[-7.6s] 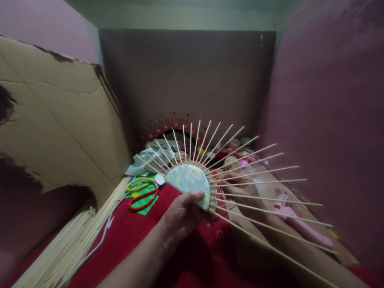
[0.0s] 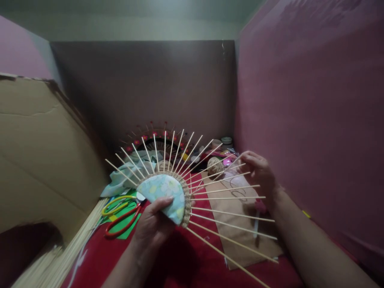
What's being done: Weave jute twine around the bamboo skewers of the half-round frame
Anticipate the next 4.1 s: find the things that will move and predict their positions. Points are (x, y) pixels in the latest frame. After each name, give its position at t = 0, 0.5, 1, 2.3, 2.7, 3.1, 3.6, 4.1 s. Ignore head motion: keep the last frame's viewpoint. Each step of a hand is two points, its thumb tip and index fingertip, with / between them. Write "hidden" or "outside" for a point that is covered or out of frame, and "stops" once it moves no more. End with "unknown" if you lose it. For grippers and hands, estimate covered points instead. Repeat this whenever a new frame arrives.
half-round frame with bamboo skewers: (164, 194) (176, 205) (174, 201) (179, 206) (175, 203) (175, 205) (173, 205) (171, 201)
jute twine strand: (233, 176) (220, 185) (204, 197) hidden hidden hidden (221, 181) (233, 177)
left hand: (173, 199)/(174, 183) (180, 214)/(189, 207) (180, 208)/(189, 194) (185, 216)/(197, 200) (179, 213)/(186, 204) (183, 215)/(190, 202) (179, 216)/(185, 207) (178, 210)/(185, 194)

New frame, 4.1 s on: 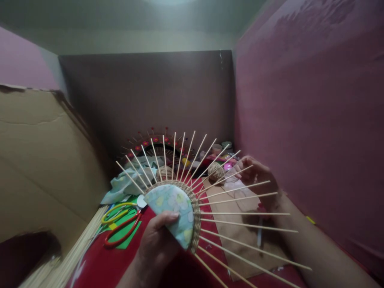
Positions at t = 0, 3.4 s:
half-round frame with bamboo skewers: (172, 208) (173, 200)
jute twine strand: (234, 182) (223, 203)
left hand: (179, 217)/(186, 201) (183, 204)/(187, 206)
right hand: (247, 160)/(248, 166) (196, 224)/(192, 218)

